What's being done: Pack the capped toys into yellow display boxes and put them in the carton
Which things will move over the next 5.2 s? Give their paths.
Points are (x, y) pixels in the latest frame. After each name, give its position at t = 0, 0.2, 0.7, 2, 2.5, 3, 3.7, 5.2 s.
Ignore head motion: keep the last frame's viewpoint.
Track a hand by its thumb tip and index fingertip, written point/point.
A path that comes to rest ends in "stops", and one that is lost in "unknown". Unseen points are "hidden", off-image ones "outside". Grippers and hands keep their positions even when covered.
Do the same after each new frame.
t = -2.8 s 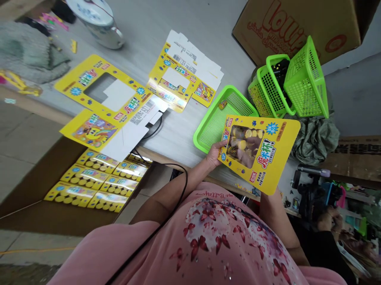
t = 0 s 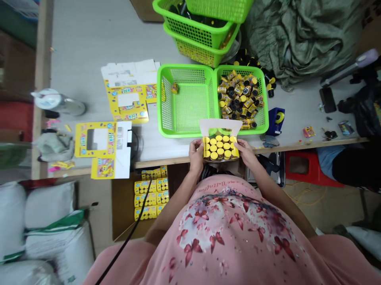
yellow display box filled with capped toys: (220, 146) (220, 149) (220, 153) (218, 146) (219, 148) (215, 145) (209, 148) (223, 145)
left hand: (203, 144)/(200, 141) (205, 146)/(202, 139) (205, 148)/(207, 143) (211, 157)/(212, 145) (210, 160)/(216, 150) (234, 160)/(244, 148) (267, 133)/(269, 129) (221, 158)/(224, 152)
right hand: (235, 142)/(233, 140) (232, 149)/(232, 139) (243, 147)/(230, 144) (230, 153)/(223, 148) (233, 157)/(225, 151) (271, 132)/(271, 127) (273, 133)/(270, 136) (222, 158)/(228, 146)

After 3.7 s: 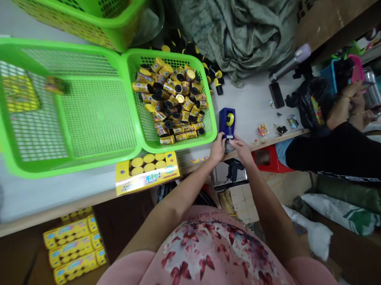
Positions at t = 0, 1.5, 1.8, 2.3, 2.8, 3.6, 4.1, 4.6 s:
yellow display box filled with capped toys: (148, 172) (168, 164) (167, 163) (170, 162) (181, 169) (176, 170) (169, 179) (130, 248)
left hand: (223, 139)/(224, 134) (156, 190)/(160, 180) (151, 190)/(159, 180) (157, 187)/(163, 178) (159, 206)/(166, 190) (157, 202)/(161, 191) (138, 227)/(141, 216) outside/(92, 258)
right hand: (228, 139)/(227, 141) (157, 191)/(167, 170) (182, 167)/(191, 160) (166, 159)/(172, 157) (176, 176)/(181, 167) (171, 181)/(177, 171) (167, 190)/(176, 178) (112, 262)/(119, 227)

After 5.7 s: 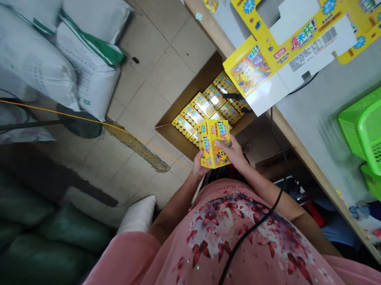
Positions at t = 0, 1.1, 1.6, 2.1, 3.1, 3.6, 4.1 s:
empty yellow display box blank: (360, 28) (360, 28) (360, 28) (360, 28) outside hidden (338, 185)
right hand: (213, 142)/(217, 136) (249, 154)/(250, 154) (247, 152)/(247, 153) unknown

